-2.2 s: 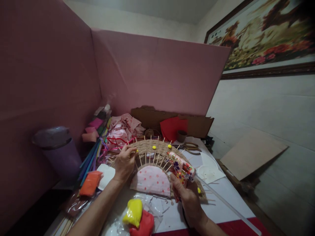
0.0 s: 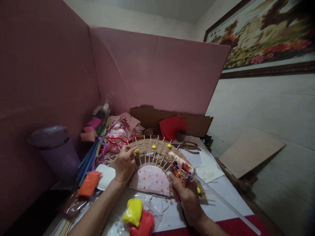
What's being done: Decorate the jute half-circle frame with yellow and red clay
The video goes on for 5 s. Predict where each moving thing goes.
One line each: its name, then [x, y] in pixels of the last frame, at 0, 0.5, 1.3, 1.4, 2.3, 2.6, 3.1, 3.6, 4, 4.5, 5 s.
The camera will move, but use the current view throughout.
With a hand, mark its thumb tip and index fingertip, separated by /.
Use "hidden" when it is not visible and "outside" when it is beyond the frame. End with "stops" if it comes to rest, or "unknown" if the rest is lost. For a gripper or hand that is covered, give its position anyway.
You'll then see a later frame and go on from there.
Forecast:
floral hot glue gun: [181, 167] [181, 167] [180, 166] [180, 166] [171, 152] [150, 138] [132, 147] [135, 145] [147, 135] [154, 136] [152, 137]
left hand: [133, 151]/[137, 148] [133, 155]/[137, 150] [137, 152]/[139, 151] [137, 152]/[139, 151] [125, 149]/[124, 147] [117, 150]/[120, 146] [116, 153]/[121, 151] [117, 152]/[122, 151] stops
right hand: [170, 174]/[171, 181] [171, 174]/[172, 184] [170, 174]/[171, 181] [171, 174]/[171, 182] [164, 160]/[163, 166] [146, 144]/[145, 149] [127, 154]/[133, 160] [128, 152]/[135, 157] [141, 140]/[145, 145] [149, 139]/[151, 146] [147, 141]/[150, 147]

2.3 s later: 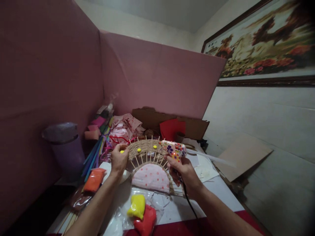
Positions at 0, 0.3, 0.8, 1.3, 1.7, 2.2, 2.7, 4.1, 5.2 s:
floral hot glue gun: [174, 150] [155, 137] [138, 145] [140, 143] [152, 135] [157, 136] [156, 136] [154, 140] [152, 140]
left hand: [129, 147]/[128, 146] [121, 148]/[123, 144] [120, 151]/[124, 150] [121, 150]/[125, 149] [122, 151]/[126, 149] stops
right hand: [168, 157]/[167, 163] [151, 143]/[150, 147] [132, 152]/[138, 157] [134, 149]/[140, 155] [146, 139]/[149, 144] [152, 139]/[154, 145] [150, 140]/[153, 146] [149, 144]/[153, 150] [147, 144]/[151, 150]

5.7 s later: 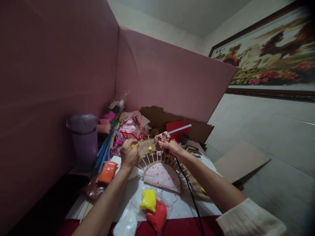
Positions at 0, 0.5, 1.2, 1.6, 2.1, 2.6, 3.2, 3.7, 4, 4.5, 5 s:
floral hot glue gun: [163, 138] [164, 139] [164, 139] [165, 138] [169, 135] [189, 128] [223, 179] [219, 181] [222, 182] [229, 185] [229, 185]
yellow clay lump: [132, 146] [133, 145] [132, 145] [134, 143] [133, 143] [134, 144] [137, 143] [150, 145] [171, 157] [171, 161] [169, 163]
left hand: [138, 142]/[139, 143] [140, 141]/[138, 145] [140, 140]/[137, 144] [136, 142]/[137, 136] [135, 143]/[136, 139] [138, 142]/[137, 139] [140, 143]/[140, 138] [155, 147]/[151, 139] [173, 160]/[173, 154] [175, 162]/[172, 162] [173, 166]/[170, 164]
right hand: [158, 141]/[162, 148] [158, 143]/[163, 149] [158, 144]/[165, 150] [160, 142]/[163, 149] [164, 138]/[164, 142] [183, 131]/[179, 136] [231, 187]/[222, 175] [226, 184]/[220, 172] [197, 165]/[193, 164] [175, 164]/[174, 165] [173, 167]/[173, 169]

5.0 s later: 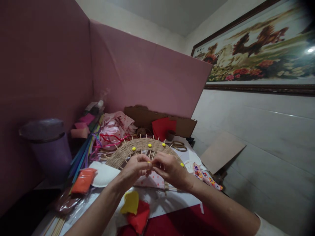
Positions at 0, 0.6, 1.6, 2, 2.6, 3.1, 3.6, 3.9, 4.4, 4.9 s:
yellow clay lump: [149, 163] [140, 156] [146, 150] [143, 153] [139, 157] [135, 157] [137, 161] [139, 163] [141, 167] [141, 167]
small yellow clay ball: hidden [159, 151] [154, 155] [153, 157] [152, 156] [157, 154] [155, 156] [155, 158] [152, 156] hidden
left hand: [153, 166]/[150, 164] [144, 153]/[143, 151] [146, 152]/[145, 150] [149, 153]/[144, 158] [152, 155]/[150, 158] [142, 151]/[141, 149] [147, 155]/[144, 153] [149, 155]/[147, 158] [150, 154]/[147, 162] [149, 153]/[147, 162]
right hand: [154, 167]/[153, 168] [161, 151]/[161, 152] [156, 156]/[156, 153] [154, 158]/[155, 156] [153, 155]/[153, 155] [157, 155]/[156, 155] [157, 152]/[156, 155] [155, 150]/[152, 155] [148, 158]/[149, 157] [151, 158]/[150, 160]

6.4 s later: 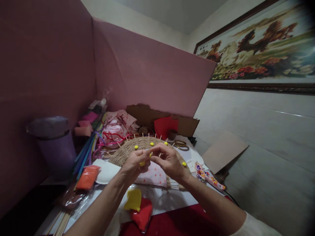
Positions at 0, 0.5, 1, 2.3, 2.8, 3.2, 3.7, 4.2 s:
yellow clay lump: [142, 163] [119, 146] hidden hidden hidden hidden hidden hidden
small yellow clay ball: [151, 155] [146, 140] [140, 139] hidden [141, 139] stops
left hand: [151, 151]/[148, 160] [129, 142]/[129, 145] [120, 148]/[124, 146] [119, 151]/[124, 147] stops
right hand: [151, 156]/[150, 155] [147, 141]/[145, 140] [143, 139]/[140, 139] [145, 143]/[141, 142] [146, 137]/[144, 133] [138, 137]/[141, 129] [141, 141]/[137, 135] [140, 140]/[137, 134]

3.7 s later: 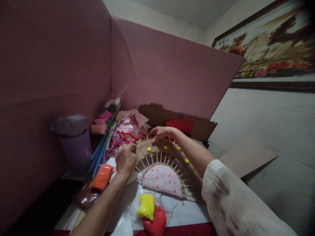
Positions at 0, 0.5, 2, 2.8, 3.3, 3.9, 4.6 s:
yellow clay lump: hidden hidden [183, 182] [177, 175] [173, 174] [173, 171] [171, 169]
left hand: [131, 151]/[136, 147] [131, 151]/[136, 147] [186, 178]/[186, 185] [181, 171]/[179, 174] [183, 177]/[177, 175] [181, 177]/[176, 173] [177, 172]/[170, 169]
right hand: [154, 142]/[149, 136] [152, 141]/[149, 134] [184, 185]/[180, 180] [189, 182]/[185, 174] [180, 180]/[177, 178] [179, 178]/[177, 178] [179, 174]/[181, 177]

